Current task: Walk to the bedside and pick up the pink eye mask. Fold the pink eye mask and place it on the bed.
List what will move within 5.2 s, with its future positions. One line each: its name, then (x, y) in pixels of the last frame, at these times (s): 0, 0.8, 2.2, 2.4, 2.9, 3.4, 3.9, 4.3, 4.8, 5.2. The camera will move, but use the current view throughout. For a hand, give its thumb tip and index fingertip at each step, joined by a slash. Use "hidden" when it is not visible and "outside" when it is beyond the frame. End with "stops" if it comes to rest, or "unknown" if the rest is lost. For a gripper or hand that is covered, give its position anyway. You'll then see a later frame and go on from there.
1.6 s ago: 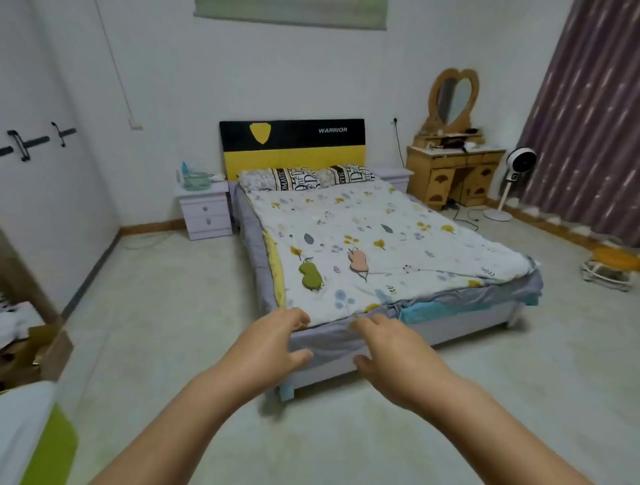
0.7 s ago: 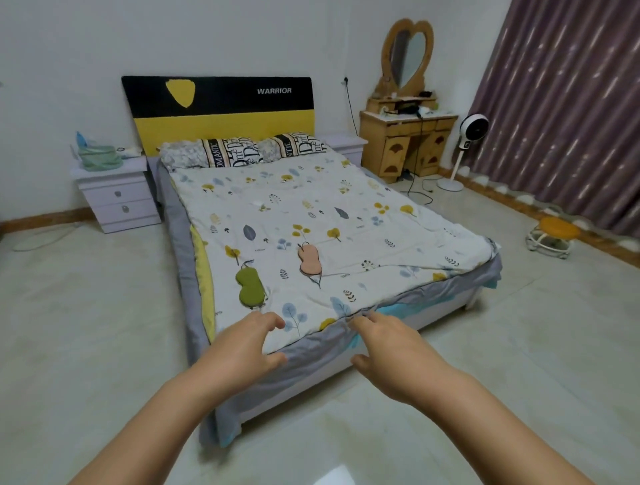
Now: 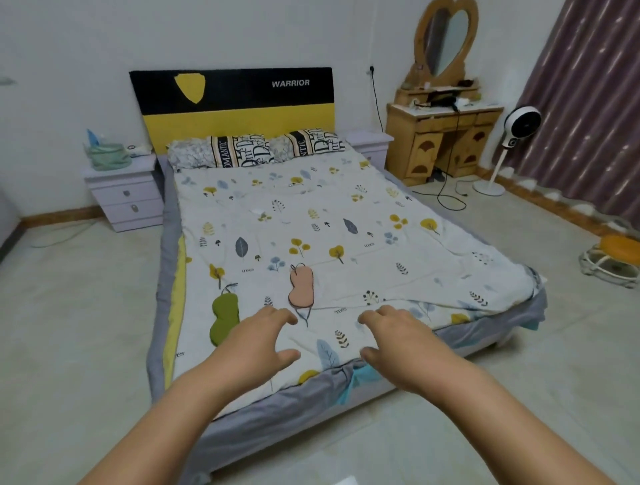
left hand: (302, 343)/(300, 309) (294, 260)/(291, 246) (297, 280)/(294, 280) (295, 283)/(291, 282) (301, 296)/(292, 290) (291, 282)/(292, 278) (290, 290)/(283, 290) (292, 283)/(294, 287) (292, 282)/(290, 287) (283, 278)/(281, 284)
right hand: (358, 342)/(358, 316) (327, 257)/(326, 251) (316, 272)/(313, 273) (311, 272)/(308, 272) (295, 279)/(290, 266) (321, 276)/(324, 274) (334, 280)/(341, 284) (311, 267)/(318, 270) (302, 282)/(304, 277) (308, 279)/(311, 279)

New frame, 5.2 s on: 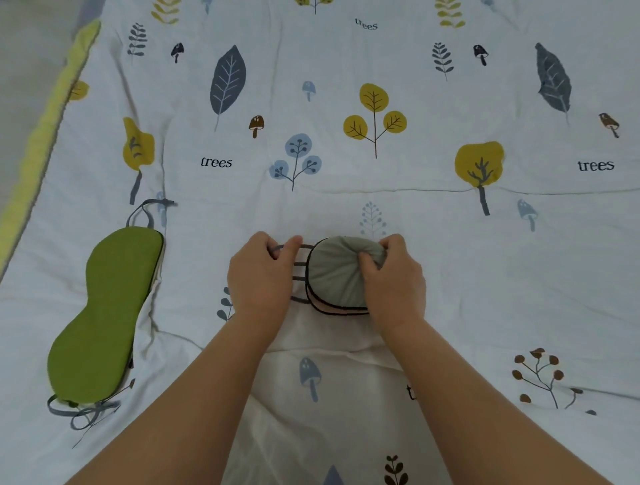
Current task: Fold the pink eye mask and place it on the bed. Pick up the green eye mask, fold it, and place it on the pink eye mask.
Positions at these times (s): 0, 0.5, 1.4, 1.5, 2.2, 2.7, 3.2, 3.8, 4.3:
pink eye mask with gray back: (345, 275) (342, 284) (372, 232) (374, 230) (363, 231) (377, 232) stops
green eye mask with beige back: (107, 314) (107, 314) (107, 314) (107, 314) (107, 314) (107, 314) (118, 297) (131, 313) (312, 306)
left hand: (291, 234)/(278, 257) (336, 284)/(333, 245) (352, 216)/(339, 220) (352, 214)/(336, 218) (346, 224)/(340, 205) (191, 280)/(196, 280) (135, 325)/(84, 295) (97, 322)/(92, 297) (265, 282)/(261, 263)
right hand: (366, 248)/(376, 252) (341, 287)/(352, 244) (390, 213)/(403, 220) (393, 213)/(408, 220) (380, 229)/(386, 211) (279, 269)/(274, 264) (143, 267)/(135, 260) (146, 274)/(163, 255) (344, 286)/(363, 264)

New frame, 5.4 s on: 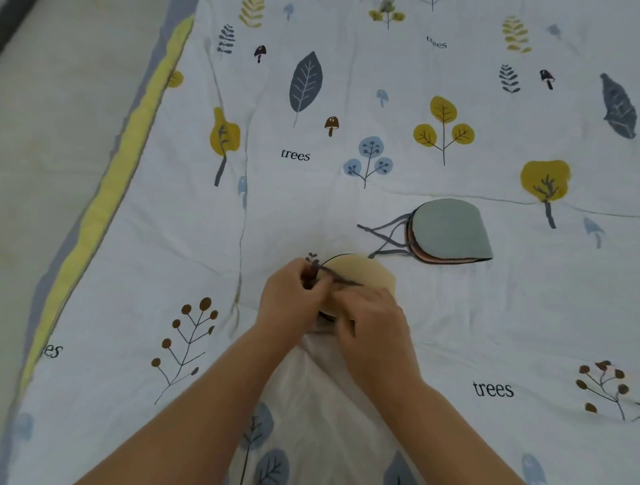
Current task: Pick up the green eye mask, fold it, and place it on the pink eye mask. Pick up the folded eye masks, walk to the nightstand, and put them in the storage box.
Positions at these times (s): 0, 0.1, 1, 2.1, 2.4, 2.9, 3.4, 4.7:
green eye mask with beige back: (353, 280) (347, 288) (358, 295) (463, 234) (459, 228) (446, 235) (445, 273) hidden
left hand: (331, 269)/(325, 282) (327, 271)/(323, 278) (351, 289)/(342, 251) (437, 209)/(428, 204) (435, 209)/(425, 197) (436, 211)/(415, 201) (427, 242)/(415, 237) unknown
right hand: (341, 309)/(328, 298) (366, 294)/(364, 270) (359, 289)/(379, 254) (488, 215)/(493, 219) (480, 209)/(486, 211) (453, 206)/(469, 201) (448, 233)/(461, 242) unknown

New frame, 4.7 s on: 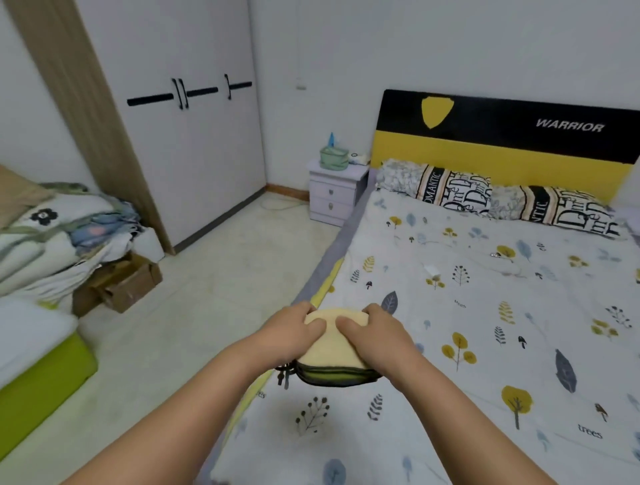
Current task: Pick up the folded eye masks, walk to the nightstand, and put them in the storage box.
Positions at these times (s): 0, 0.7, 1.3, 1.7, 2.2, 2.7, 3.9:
pink eye mask with gray back: (336, 381) (79, 379) (77, 274) (62, 241) (115, 209) (188, 171) (275, 134)
green eye mask with beige back: (335, 346) (95, 337) (88, 252) (76, 225) (128, 197) (196, 163) (279, 130)
left hand: (321, 316)/(320, 313) (74, 307)/(92, 305) (74, 227)/(86, 231) (71, 201)/(83, 207) (125, 178)/(134, 183) (194, 148)/(199, 152) (279, 121)/(281, 125)
right hand: (340, 311)/(356, 308) (94, 300)/(136, 302) (88, 225)/(115, 230) (81, 203)/(104, 210) (132, 179)/(150, 186) (199, 147)/(212, 153) (282, 120)/(289, 125)

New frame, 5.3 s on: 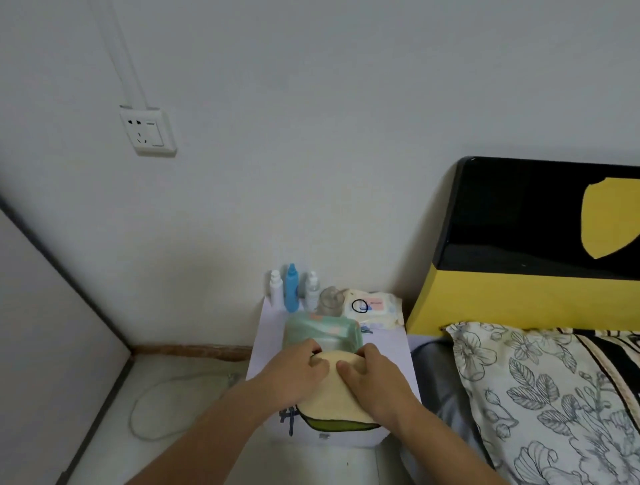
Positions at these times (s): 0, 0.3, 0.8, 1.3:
green eye mask with beige back: (335, 392) (337, 355) (328, 346) (323, 363)
left hand: (326, 355)/(325, 346) (327, 326)/(326, 324) (324, 325)/(322, 325) (320, 346)/(317, 341)
right hand: (338, 357)/(349, 356) (337, 328)/(346, 326) (330, 326)/(338, 327) (324, 345)/(328, 343)

